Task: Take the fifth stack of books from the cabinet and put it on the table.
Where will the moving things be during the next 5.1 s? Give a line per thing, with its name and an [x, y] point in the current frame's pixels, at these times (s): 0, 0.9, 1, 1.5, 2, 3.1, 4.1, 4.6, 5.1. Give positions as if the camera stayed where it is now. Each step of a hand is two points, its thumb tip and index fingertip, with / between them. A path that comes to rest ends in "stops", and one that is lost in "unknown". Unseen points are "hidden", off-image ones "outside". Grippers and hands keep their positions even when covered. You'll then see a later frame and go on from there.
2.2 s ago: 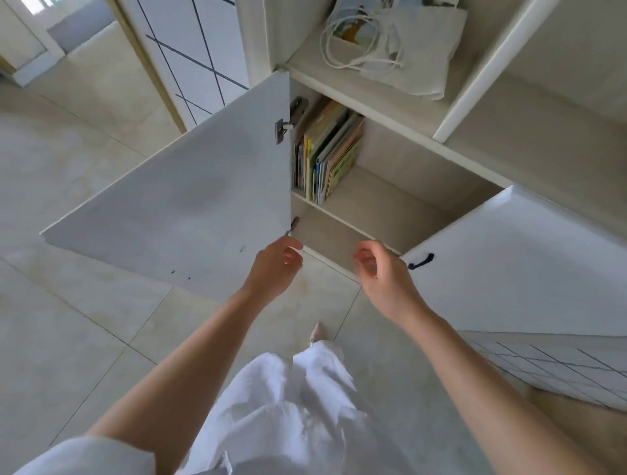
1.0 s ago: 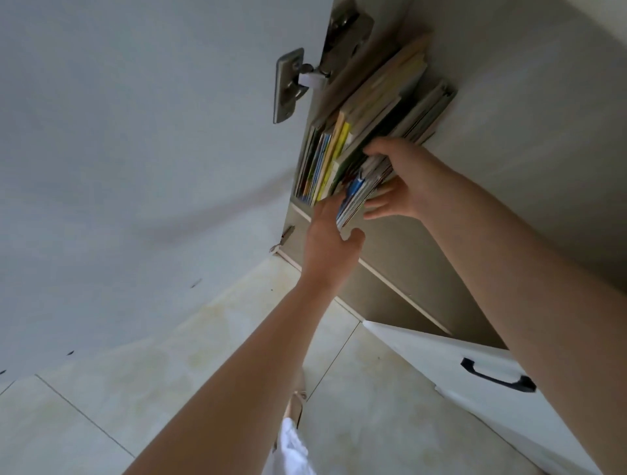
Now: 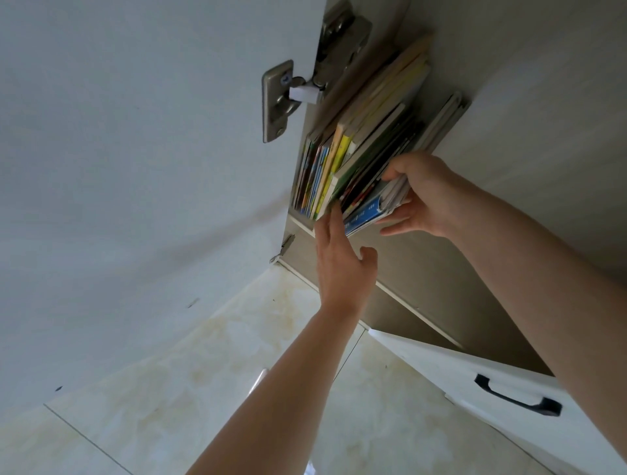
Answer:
stack of picture books with green bear cover: [402, 165] [409, 164] [408, 168] [394, 227] [371, 247] [332, 438] hidden hidden hidden
left hand: [365, 248]/[338, 200] [381, 216]/[358, 190] [384, 221]/[365, 199] [372, 291]/[354, 249] [343, 285]/[328, 257] outside/[272, 440] unknown
right hand: [381, 185]/[379, 185] [388, 185]/[388, 179] [390, 188]/[393, 182] [368, 252]/[377, 256] [396, 254]/[424, 184] [412, 420]/[402, 383] unknown

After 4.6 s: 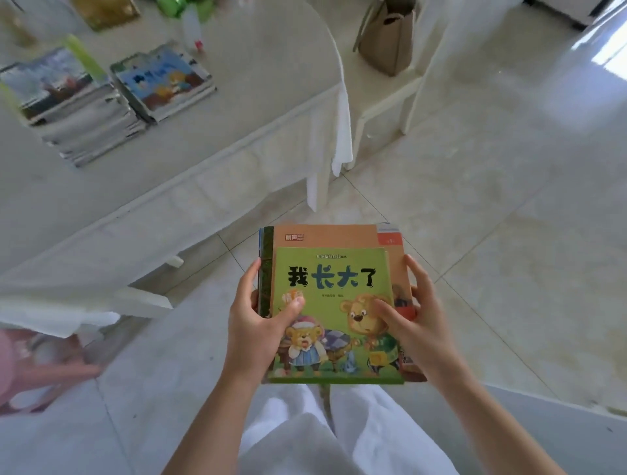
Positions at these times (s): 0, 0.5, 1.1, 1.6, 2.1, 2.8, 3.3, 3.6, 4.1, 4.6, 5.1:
stack of picture books with green bear cover: [335, 304] [306, 194] [233, 124] [198, 106] [197, 96] [194, 112] [199, 119] [199, 119] [177, 71] [172, 90] [169, 93]
left hand: [303, 298]/[264, 257] [271, 175]/[227, 158] [193, 102]/[149, 90] [155, 83]/[141, 90] [163, 80]/[150, 73] [161, 85]/[141, 83] [167, 99]/[157, 101] [168, 110]/[161, 120] [131, 37]/[136, 76] [131, 67]/[121, 85] [130, 69]/[108, 88]
right hand: [374, 303]/[401, 256] [327, 166]/[341, 138] [242, 88]/[248, 80] [202, 66]/[204, 53] [216, 80]/[216, 51] [210, 87]/[201, 58] [209, 87]/[205, 73] [217, 90]/[215, 87] [178, 32]/[183, 39] [173, 53]/[181, 59] [176, 54]/[186, 60]

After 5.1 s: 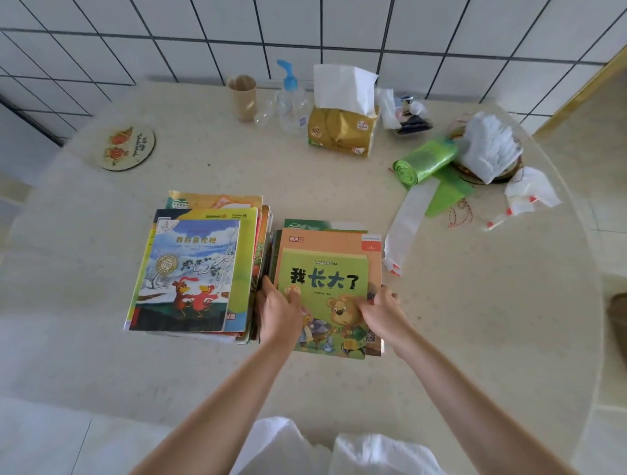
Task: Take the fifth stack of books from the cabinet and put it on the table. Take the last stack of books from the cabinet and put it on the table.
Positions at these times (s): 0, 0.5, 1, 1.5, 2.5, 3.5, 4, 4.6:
left hand: [293, 285]/[261, 274] [293, 300]/[264, 280] [285, 320]/[268, 297] [303, 424]/[319, 403] outside unknown
right hand: [359, 297]/[368, 298] [357, 308]/[371, 292] [380, 342]/[402, 314] outside/[383, 460] outside unknown

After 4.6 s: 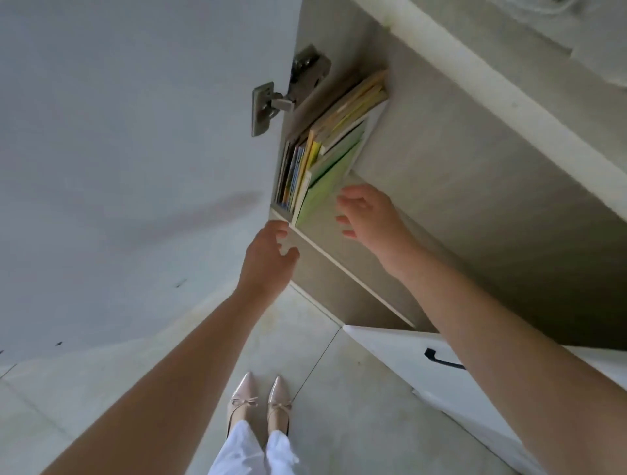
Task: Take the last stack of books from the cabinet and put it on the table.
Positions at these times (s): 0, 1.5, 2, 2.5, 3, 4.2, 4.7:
stack of books with plain green back cover: [325, 152] [338, 155] [339, 153] [344, 160] [353, 155] [315, 221] [306, 232]
left hand: [294, 250]/[289, 228] [313, 205]/[289, 170] [327, 207]/[281, 164] [330, 208]/[298, 169] [335, 195]/[310, 170] [296, 257]/[272, 226] [279, 261]/[266, 231]
right hand: [335, 200]/[338, 194] [342, 150]/[357, 161] [341, 136]/[358, 156] [339, 138]/[360, 150] [352, 162]/[348, 163] [340, 230]/[361, 169] [337, 235]/[330, 193]

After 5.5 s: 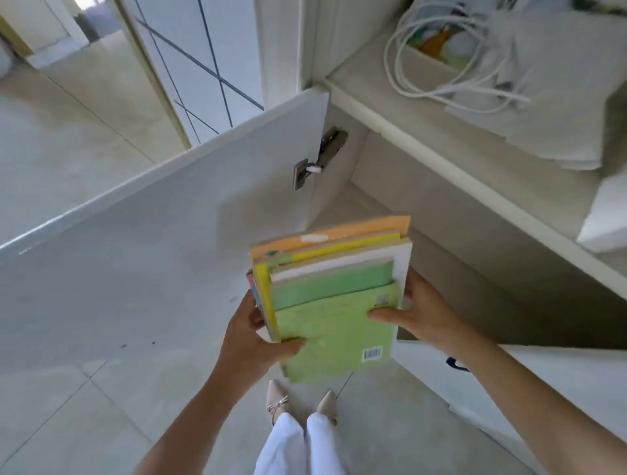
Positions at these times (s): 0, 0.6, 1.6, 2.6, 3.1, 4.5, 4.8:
stack of books with plain green back cover: [331, 299] outside hidden hidden hidden hidden hidden
left hand: [306, 350]/[286, 298] outside unknown
right hand: [370, 319]/[373, 274] outside/[298, 468] unknown

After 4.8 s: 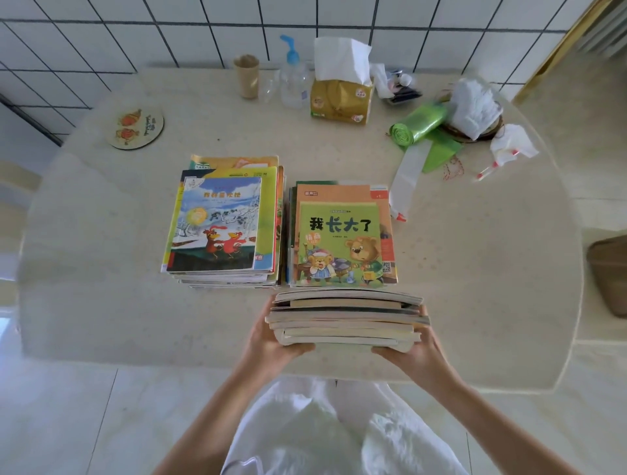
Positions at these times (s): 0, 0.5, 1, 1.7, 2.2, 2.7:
stack of books with plain green back cover: [347, 318] [346, 316] [354, 278] [343, 218] [343, 219] [339, 224]
left hand: [323, 356]/[300, 308] [319, 337]/[306, 299] [324, 317]/[310, 273] [318, 219]/[310, 217] [317, 218]/[305, 216] [323, 232]/[282, 210]
right hand: [370, 344]/[387, 314] [369, 343]/[381, 312] [392, 317]/[399, 284] [375, 223]/[370, 218] [377, 225]/[372, 225] [370, 245]/[380, 219]

